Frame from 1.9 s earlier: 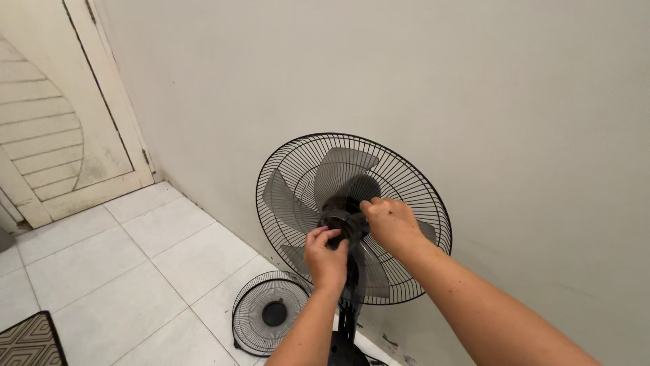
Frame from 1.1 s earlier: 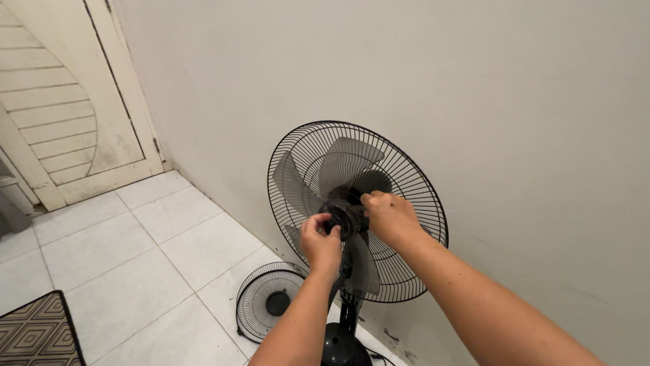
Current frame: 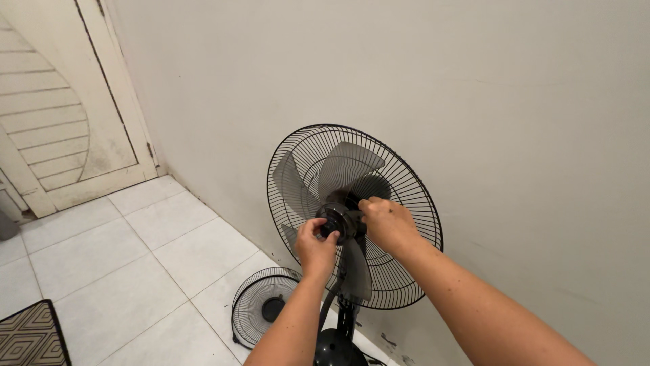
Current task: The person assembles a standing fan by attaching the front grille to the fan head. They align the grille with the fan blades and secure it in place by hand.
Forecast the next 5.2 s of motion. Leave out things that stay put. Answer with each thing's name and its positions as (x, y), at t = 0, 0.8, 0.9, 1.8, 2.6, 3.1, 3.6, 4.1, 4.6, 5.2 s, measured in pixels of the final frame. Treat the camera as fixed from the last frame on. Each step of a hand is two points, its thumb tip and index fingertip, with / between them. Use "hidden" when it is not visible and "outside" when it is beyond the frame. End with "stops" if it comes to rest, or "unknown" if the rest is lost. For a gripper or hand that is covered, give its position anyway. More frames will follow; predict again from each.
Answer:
left hand: (337, 232)/(325, 222) (338, 224)/(328, 224) (340, 232)/(329, 223) (346, 235)/(338, 225) (345, 238)/(334, 227) (323, 223)/(333, 238) (329, 223)/(328, 240) (334, 224)/(332, 235) (325, 226)/(342, 257) (320, 216)/(324, 223)
right hand: (366, 218)/(364, 210) (369, 219)/(367, 210) (365, 218)/(366, 210) (348, 235)/(366, 211) (349, 234)/(364, 218) (355, 239)/(366, 221) (356, 240)/(367, 222) (359, 239)/(366, 219) (359, 239)/(365, 223) (360, 237)/(364, 217)

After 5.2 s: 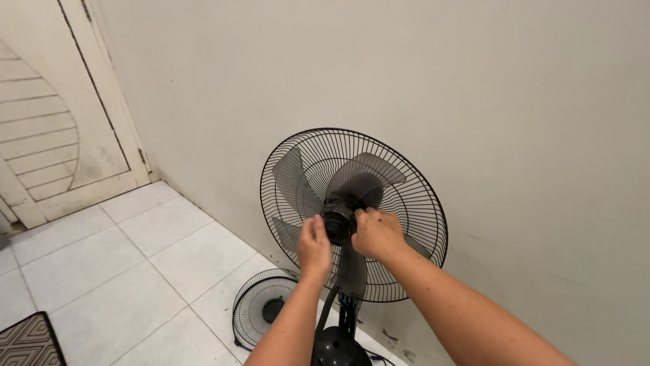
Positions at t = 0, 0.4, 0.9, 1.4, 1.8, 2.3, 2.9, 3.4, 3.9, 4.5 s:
left hand: (316, 215)/(322, 223) (319, 219)/(328, 239) (332, 221)/(327, 231) (342, 232)/(326, 234) (331, 227)/(341, 247) (344, 233)/(327, 237) (334, 223)/(345, 242) (347, 231)/(330, 236) (334, 221)/(345, 241) (336, 222)/(345, 245)
right hand: (358, 235)/(361, 215) (363, 231)/(362, 216) (370, 230)/(363, 218) (371, 227)/(365, 223) (372, 225)/(366, 221) (372, 227)/(365, 222) (373, 227)/(365, 218) (377, 228)/(368, 221) (378, 230)/(366, 220) (385, 235)/(369, 221)

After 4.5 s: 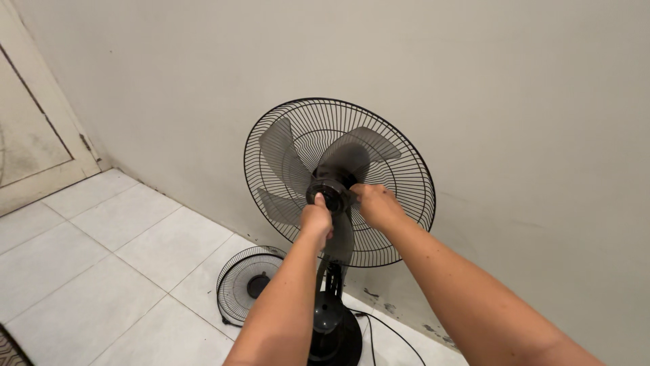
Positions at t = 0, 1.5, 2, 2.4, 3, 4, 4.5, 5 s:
black blade locking cap: (326, 198) (328, 202) (328, 201) (328, 198) (324, 201) (332, 204) (339, 202) (342, 208)
translucent grey fan blade: (330, 190) (332, 194) (332, 192) (335, 191) (335, 194) (338, 197) stops
left hand: (318, 196)/(329, 218) (317, 200)/(335, 214) (319, 198)/(333, 214) (339, 208)/(319, 207) (338, 216)/(321, 214) (330, 205)/(338, 221) (348, 209)/(329, 212) (343, 202)/(333, 214)

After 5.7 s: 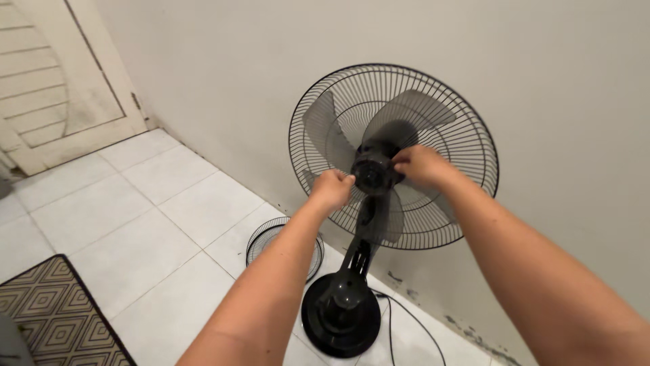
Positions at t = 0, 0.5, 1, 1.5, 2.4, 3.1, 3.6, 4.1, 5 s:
black wire front grille: (270, 247) (270, 247) (270, 247) (270, 247) (270, 247) (270, 247) (270, 247) (291, 238) (248, 201)
black plastic grille rim ring: (270, 252) (270, 252) (270, 252) (270, 252) (270, 252) (270, 252) (295, 250) (296, 250) (234, 213)
translucent grey fan blade: (375, 169) (280, 136) stops
left hand: (353, 176)/(349, 189) (264, 154)/(265, 156) (181, 138)/(187, 139) (177, 121)/(181, 122) (228, 198)/(232, 201) (260, 231)/(259, 238) (260, 233)/(268, 249) (263, 235)/(269, 251) (243, 210)/(247, 208)
right hand: (398, 169)/(396, 161) (333, 147)/(338, 146) (243, 151)/(242, 153) (230, 138)/(230, 135) (274, 223)/(277, 220) (291, 254)/(294, 250) (264, 258)/(272, 253) (265, 265)/(264, 260) (264, 222)/(262, 217)

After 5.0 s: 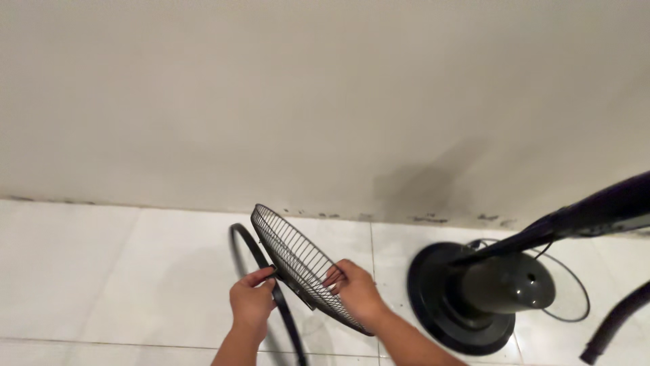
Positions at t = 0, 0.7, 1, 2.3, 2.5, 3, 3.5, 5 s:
black wire front grille: (305, 272) (411, 333) hidden hidden hidden hidden hidden hidden
left hand: (272, 280)/(273, 272) (109, 257)/(103, 215) (201, 148)/(197, 105) unknown
right hand: (340, 281)/(328, 275) (428, 172)/(414, 189) (429, 139)/(418, 165) unknown

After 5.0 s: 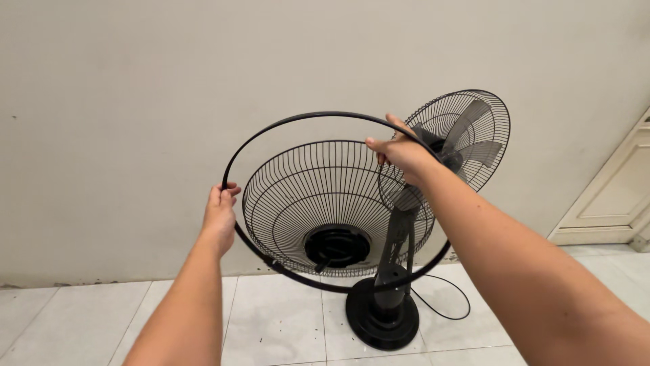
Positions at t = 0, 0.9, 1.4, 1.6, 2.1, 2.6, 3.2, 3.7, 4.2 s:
black wire front grille: (336, 213) (369, 215) (365, 222) (362, 225) (363, 236) (374, 229) (392, 223) (377, 246) (368, 241)
black plastic grille rim ring: (337, 202) (400, 216) (388, 236) (382, 230) (374, 240) (376, 245) (372, 251) (378, 241) (367, 234)
left hand: (227, 192)/(234, 187) (350, 158)/(344, 145) (344, 157)/(336, 169) (337, 160)/(332, 171) (331, 168)/(327, 177) (329, 172)/(326, 180) (334, 175)/(324, 169) (326, 165)/(323, 161) (304, 156)/(301, 152)
right hand: (368, 143)/(390, 118) (374, 141)/(381, 150) (382, 162)/(398, 152) (380, 146)/(390, 139) (386, 165)/(400, 179) (384, 157)/(397, 173) (398, 141)/(406, 162) (401, 148)/(407, 162) (406, 148)/(412, 160)

